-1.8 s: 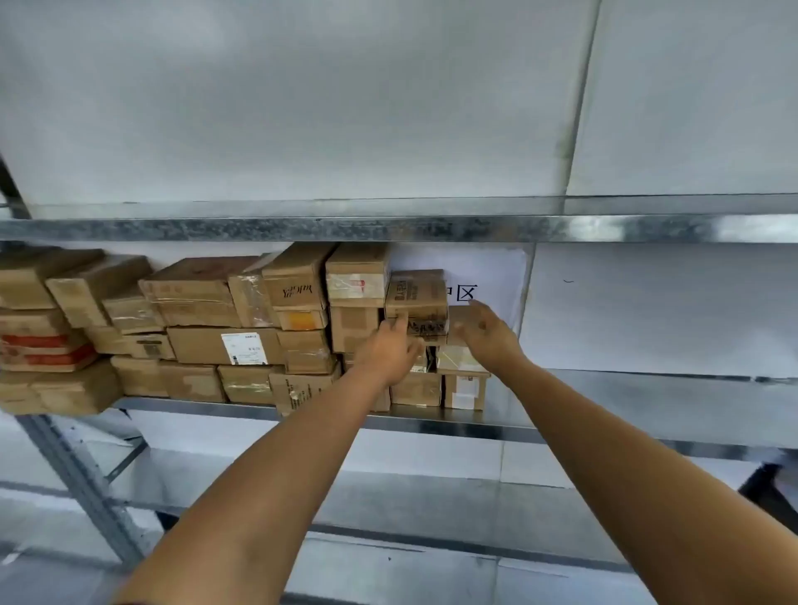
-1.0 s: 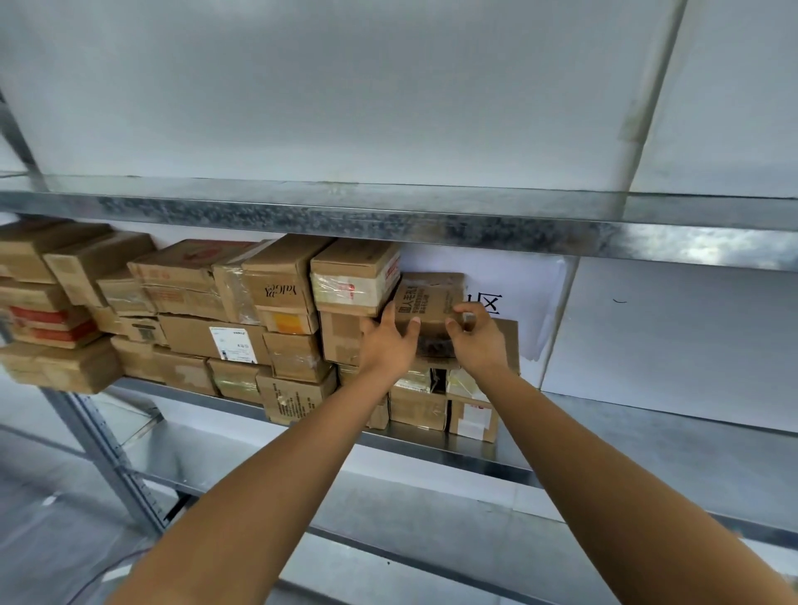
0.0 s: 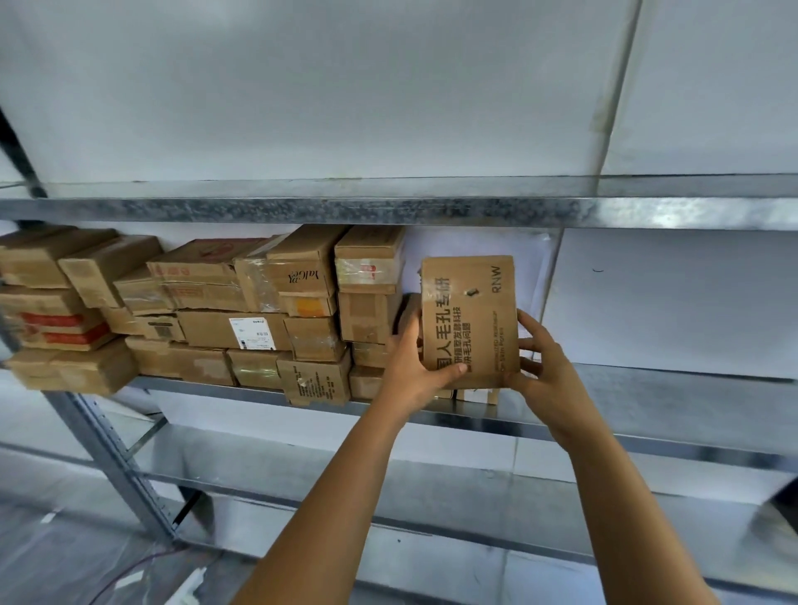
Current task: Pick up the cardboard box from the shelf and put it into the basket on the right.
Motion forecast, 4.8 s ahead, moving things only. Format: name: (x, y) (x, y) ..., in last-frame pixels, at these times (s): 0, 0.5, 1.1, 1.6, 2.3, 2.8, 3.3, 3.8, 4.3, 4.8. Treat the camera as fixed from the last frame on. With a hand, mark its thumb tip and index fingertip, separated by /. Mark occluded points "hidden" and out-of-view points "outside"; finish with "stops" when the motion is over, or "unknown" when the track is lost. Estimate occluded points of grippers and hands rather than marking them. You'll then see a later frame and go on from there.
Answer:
brown cardboard box with black printing and pink note: (469, 322) (466, 383) (562, 437) outside hidden hidden hidden hidden hidden hidden
left hand: (469, 364)/(428, 303) (384, 367)/(425, 364) (526, 429)/(516, 373) outside unknown
right hand: (498, 367)/(507, 309) (574, 385)/(534, 372) (613, 473)/(638, 407) outside unknown

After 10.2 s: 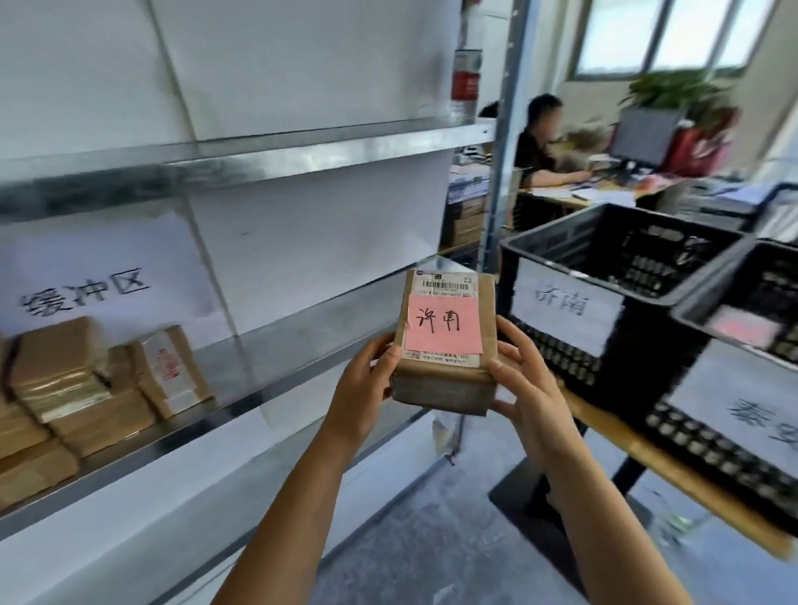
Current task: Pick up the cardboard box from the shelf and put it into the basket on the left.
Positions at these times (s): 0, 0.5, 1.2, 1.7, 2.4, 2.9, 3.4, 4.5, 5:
plain cardboard box with taped end and pink note: (446, 339) (611, 304) (615, 218) (614, 248) (596, 275) (595, 277) (592, 271) stops
left hand: (396, 342)/(408, 327) (590, 297)/(592, 290) (563, 217)/(564, 207) (567, 225)/(569, 210) (593, 229)/(595, 213) (592, 232)/(596, 215) (592, 233)/(595, 216) (546, 233)/(546, 215) (497, 258)/(483, 239)
right hand: (484, 359)/(491, 312) (641, 326)/(653, 288) (631, 226)/(642, 203) (625, 240)/(633, 238) (604, 271)/(610, 269) (596, 281)/(618, 280) (584, 278)/(603, 270) (562, 236)/(582, 222) (512, 259)/(520, 232)

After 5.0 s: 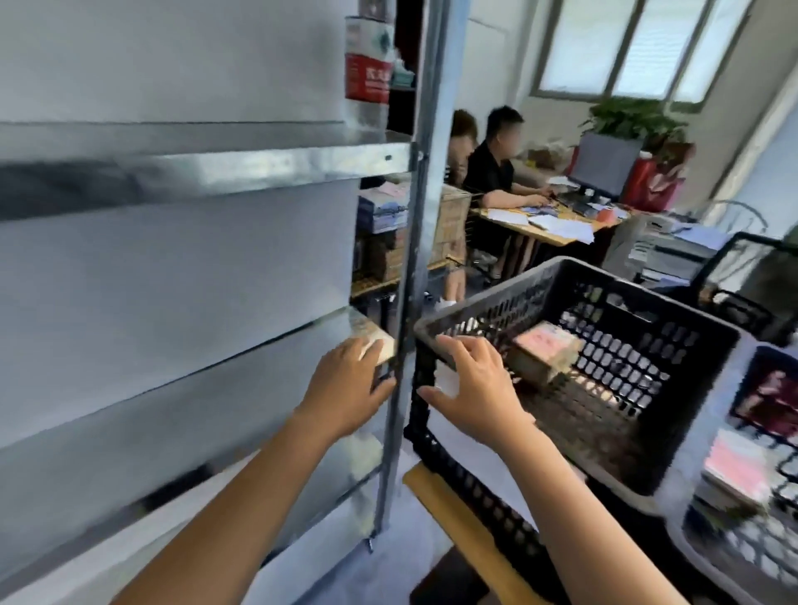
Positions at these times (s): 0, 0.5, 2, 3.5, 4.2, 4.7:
small cardboard box with white tape, handwritten digits and pink note: hidden outside outside outside (269, 436) (538, 391)
left hand: (396, 372)/(382, 330) (10, 558)/outside outside outside (263, 477)/(242, 424) (473, 403)/(471, 361)
right hand: (416, 382)/(436, 329) (67, 550)/(81, 446) outside outside (318, 466)/(317, 417) (579, 421)/(586, 366)

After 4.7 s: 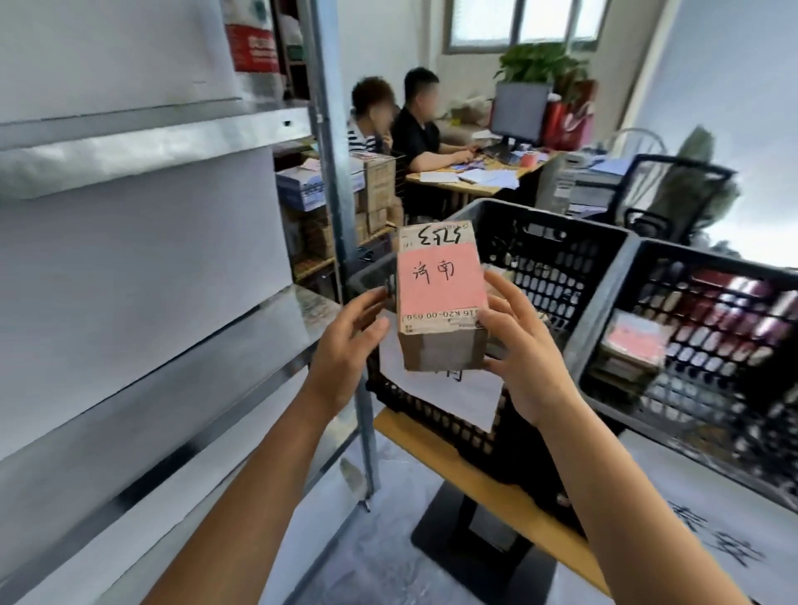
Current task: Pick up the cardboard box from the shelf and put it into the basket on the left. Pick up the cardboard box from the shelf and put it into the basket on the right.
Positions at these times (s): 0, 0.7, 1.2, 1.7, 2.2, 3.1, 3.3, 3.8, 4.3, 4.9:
small cardboard box with white tape, handwritten digits and pink note: (440, 294) (500, 254) (516, 278) (514, 293) (516, 289) (516, 296) stops
left hand: (389, 316)/(388, 287) (452, 245)/(456, 222) (485, 246)/(490, 230) (484, 253)/(488, 238) (481, 259)/(483, 243) (462, 268)/(467, 245) (450, 275)/(452, 250) (355, 328)/(335, 296) (66, 480)/(9, 450) outside
right hand: (471, 307)/(478, 269) (516, 254)/(527, 238) (530, 273)/(538, 264) (523, 294)/(534, 283) (509, 293)/(533, 283) (487, 286)/(519, 257) (469, 283)/(495, 244) (366, 325)/(366, 268) (74, 483)/(29, 408) outside

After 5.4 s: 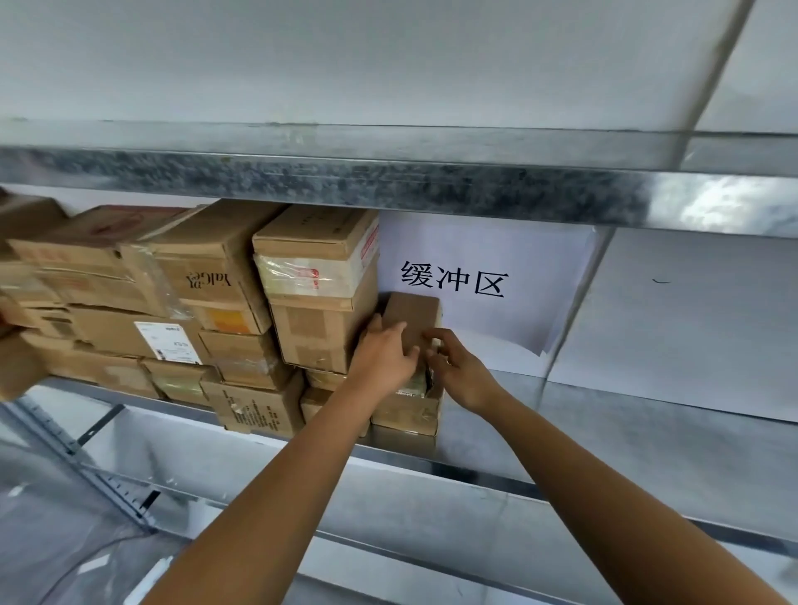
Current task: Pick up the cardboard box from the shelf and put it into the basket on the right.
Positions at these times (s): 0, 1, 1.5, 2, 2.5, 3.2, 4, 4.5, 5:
narrow taped cardboard box with black scribble and pink note: (410, 334) (471, 344) (644, 389) outside hidden hidden hidden hidden hidden
left hand: (416, 343)/(402, 316) (489, 359)/(445, 306) (594, 343)/(609, 341) outside unknown
right hand: (427, 345)/(422, 331) (518, 336)/(510, 329) (720, 379)/(696, 361) outside unknown

